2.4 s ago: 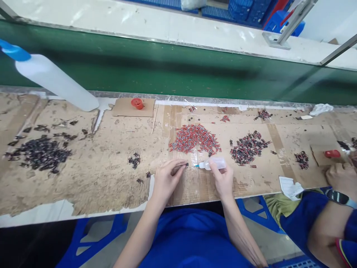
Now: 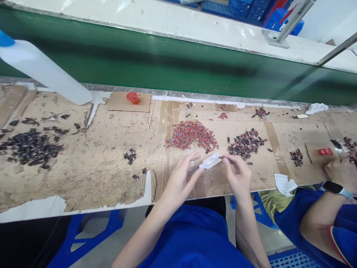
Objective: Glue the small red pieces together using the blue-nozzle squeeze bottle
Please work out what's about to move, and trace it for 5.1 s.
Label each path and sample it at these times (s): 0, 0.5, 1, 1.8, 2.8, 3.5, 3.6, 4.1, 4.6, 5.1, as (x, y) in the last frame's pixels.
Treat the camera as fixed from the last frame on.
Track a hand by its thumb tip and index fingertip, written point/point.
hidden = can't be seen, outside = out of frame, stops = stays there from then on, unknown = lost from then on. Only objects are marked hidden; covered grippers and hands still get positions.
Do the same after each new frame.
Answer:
small blue-nozzle glue bottle: (211, 162) (209, 163) (222, 163) (199, 164) (202, 162) (215, 159) stops
small dark plastic piece: hidden hidden (181, 169) (181, 168) (181, 168) (174, 164) (171, 161) (177, 163) (181, 166) (185, 168)
small red piece: hidden hidden hidden hidden hidden hidden (189, 148) (180, 160) (182, 165) (186, 168)
left hand: (200, 169)/(200, 154) (141, 169)/(148, 166) (181, 167)/(182, 168) (178, 169)/(179, 163) (177, 168)/(180, 166) (172, 167)/(172, 166) (169, 166)/(171, 162) (174, 167)/(178, 163) (178, 168)/(181, 167) (183, 171)/(185, 170)
right hand: (225, 160)/(221, 158) (210, 165)/(206, 156) (223, 161)/(217, 156) (196, 162)/(197, 162) (202, 160)/(202, 164) (188, 145)/(188, 148) (189, 145)/(189, 149) (180, 162)/(179, 161) (183, 167)/(179, 168) (187, 169)/(183, 169)

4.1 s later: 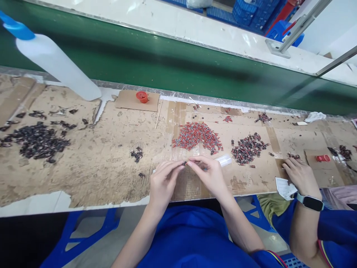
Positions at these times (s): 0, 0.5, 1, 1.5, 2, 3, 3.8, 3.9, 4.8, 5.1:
small blue-nozzle glue bottle: (222, 162) (222, 162) (222, 162) (222, 162) (224, 165) (214, 166) (212, 166) (213, 166) (213, 167) (201, 180)
small dark plastic piece: (185, 163) (188, 166) (192, 169) (246, 157) hidden hidden hidden hidden hidden hidden
small red piece: (187, 161) (189, 166) (193, 168) (246, 157) hidden hidden hidden hidden hidden hidden
left hand: (182, 167)/(185, 163) (185, 168)/(188, 167) (190, 171)/(192, 170) (157, 170)/(164, 164) (157, 177)/(167, 175) (182, 170)/(183, 164) (182, 170)/(184, 165) (182, 170)/(184, 165) (183, 169)/(185, 166) (181, 170)/(183, 169)
right hand: (188, 162)/(186, 162) (191, 167)/(187, 168) (194, 170)/(190, 169) (245, 159)/(244, 156) (218, 168)/(217, 160) (205, 165)/(208, 168) (205, 166)/(209, 168) (206, 165)/(210, 169) (207, 169)/(212, 166) (219, 153)/(218, 152)

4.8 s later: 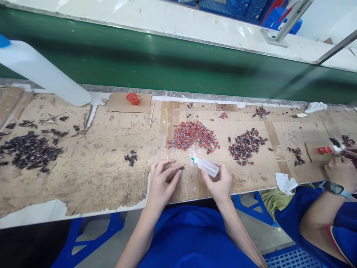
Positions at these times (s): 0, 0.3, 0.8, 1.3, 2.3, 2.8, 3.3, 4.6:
small blue-nozzle glue bottle: (207, 167) (195, 181) (195, 181) (195, 181) (195, 181) (195, 181) (195, 181) (210, 165)
small dark plastic piece: (182, 168) (180, 168) (185, 167) (191, 169) (215, 169) hidden hidden hidden
small red piece: hidden hidden (204, 157) (192, 168) (217, 169) hidden hidden hidden
left hand: (179, 170)/(181, 167) (177, 171)/(180, 170) (182, 172)/(185, 168) (188, 173)/(191, 168) (213, 174)/(214, 169) (132, 159)/(124, 151) (136, 150)/(134, 151) (180, 171)/(183, 166)
right hand: (203, 169)/(209, 165) (216, 152)/(215, 150) (208, 159)/(204, 159) (194, 168)/(191, 167) (221, 168)/(216, 166) (205, 149)/(208, 151) (237, 150)/(236, 147) (206, 162)/(207, 167)

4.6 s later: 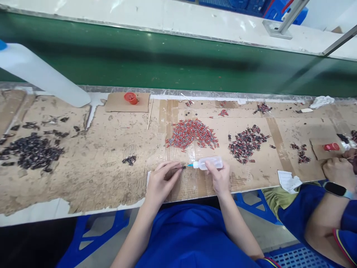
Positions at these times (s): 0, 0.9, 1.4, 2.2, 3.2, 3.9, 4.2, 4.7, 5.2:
small blue-nozzle glue bottle: (208, 164) (203, 163) (203, 165) (204, 164) (215, 162) stops
small dark plastic piece: (184, 167) (183, 167) (183, 167) (183, 167) (180, 161) (181, 163) (182, 166) (200, 166) hidden
small red piece: hidden hidden hidden hidden (184, 150) (182, 162) (183, 165) (202, 166) hidden
left hand: (179, 170)/(182, 165) (179, 169)/(181, 166) (179, 170)/(181, 165) (179, 169)/(182, 166) (176, 163)/(181, 162) (178, 168)/(181, 165) (180, 169)/(181, 166) (199, 169)/(194, 157) (132, 156)/(131, 160)
right hand: (205, 161)/(206, 166) (200, 161)/(200, 165) (199, 162)/(200, 166) (202, 161)/(202, 165) (184, 149)/(184, 153) (184, 164)/(179, 164) (185, 167)/(179, 167) (205, 167)/(201, 165) (214, 164)/(217, 153)

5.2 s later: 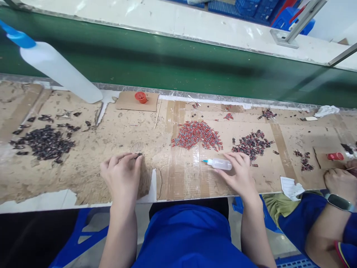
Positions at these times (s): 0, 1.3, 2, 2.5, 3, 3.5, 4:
small blue-nozzle glue bottle: (220, 164) (211, 165) (213, 164) (210, 164) (210, 164) (222, 165) (226, 166)
left hand: (139, 154)/(137, 157) (186, 170)/(188, 170) (186, 170)/(188, 170) (186, 170)/(188, 170) (186, 170)/(188, 170) (186, 170)/(188, 171) (183, 166)/(185, 163)
right hand: (218, 166)/(221, 156) (206, 163)/(206, 166) (209, 162)/(209, 165) (207, 163)/(207, 166) (207, 163)/(207, 165) (225, 160)/(227, 157) (223, 149)/(222, 151)

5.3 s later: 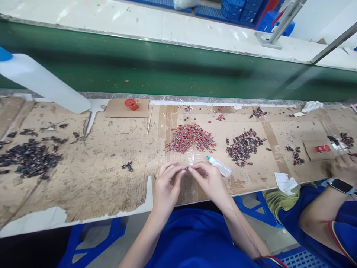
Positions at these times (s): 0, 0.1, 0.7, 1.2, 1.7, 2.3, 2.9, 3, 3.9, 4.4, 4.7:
small blue-nozzle glue bottle: (220, 167) (220, 167) (220, 167) (220, 167) (220, 167) (223, 167) (210, 165) (205, 165) (201, 165) stops
small dark plastic piece: (185, 169) (185, 169) (187, 171) (204, 170) hidden hidden hidden hidden hidden hidden hidden
small red piece: (188, 168) (188, 168) (189, 171) (205, 170) hidden hidden hidden hidden hidden hidden hidden
left hand: (182, 170)/(186, 169) (182, 171)/(187, 169) (186, 173)/(190, 172) (200, 174)/(202, 166) (128, 161)/(129, 161) (179, 168)/(181, 171) (176, 170)/(181, 166) (178, 169)/(182, 167) (179, 168)/(181, 170) stops
right hand: (189, 168)/(185, 171) (189, 169)/(185, 171) (189, 170)/(187, 172) (209, 169)/(206, 171) (213, 168)/(218, 163) (218, 167)/(219, 164) (207, 163)/(206, 162) (203, 163)/(202, 165) (197, 163)/(198, 165) stops

